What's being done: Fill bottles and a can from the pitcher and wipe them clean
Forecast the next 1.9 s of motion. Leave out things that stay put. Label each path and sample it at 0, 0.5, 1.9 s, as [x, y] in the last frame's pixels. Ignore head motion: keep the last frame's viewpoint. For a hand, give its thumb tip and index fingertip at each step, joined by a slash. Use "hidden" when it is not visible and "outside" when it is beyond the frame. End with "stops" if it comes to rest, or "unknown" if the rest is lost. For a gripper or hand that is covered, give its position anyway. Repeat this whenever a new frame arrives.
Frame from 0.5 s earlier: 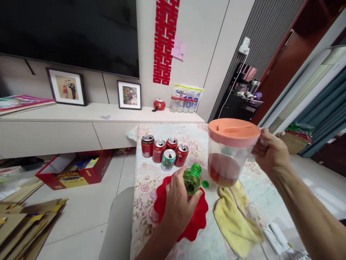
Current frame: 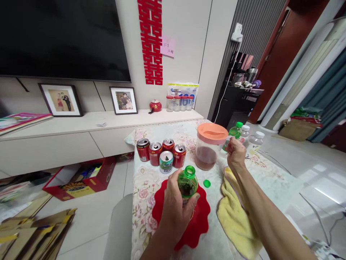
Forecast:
green bottle cap: [207, 183] [207, 183] [204, 177]
right hand: [233, 135]/[230, 143] [234, 153]/[233, 152] [202, 180]/[197, 170]

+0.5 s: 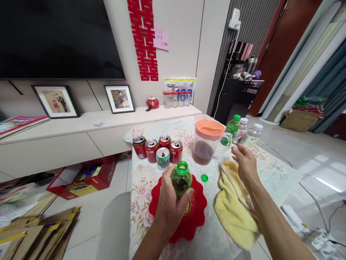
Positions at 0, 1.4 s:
green bottle cap: [204, 178] [198, 171]
right hand: [231, 147]/[230, 146] [196, 175]/[191, 165]

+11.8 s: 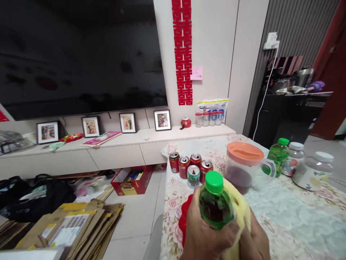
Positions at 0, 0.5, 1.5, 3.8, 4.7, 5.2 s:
green plastic bottle: [216, 213] [209, 213] [187, 198] [206, 218] stops
green bottle cap: [214, 181] [200, 174] [171, 169] [204, 194] [207, 198] [207, 199]
yellow cloth: [238, 213] [236, 213] [216, 210] [221, 224] [225, 223] [228, 222]
left hand: [246, 221]/[220, 193] [223, 213]/[206, 187] [193, 196]/[180, 181] [208, 220]/[198, 191] [212, 229]/[202, 194] [215, 228]/[202, 199]
right hand: [232, 209]/[226, 194] [233, 205]/[228, 195] [222, 216]/[212, 203] [219, 220]/[210, 218] unknown

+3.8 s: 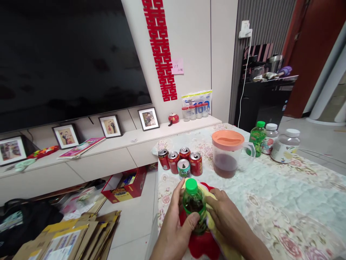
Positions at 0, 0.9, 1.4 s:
left hand: [197, 210]/[186, 184] [201, 217]/[190, 186] [204, 216]/[191, 191]

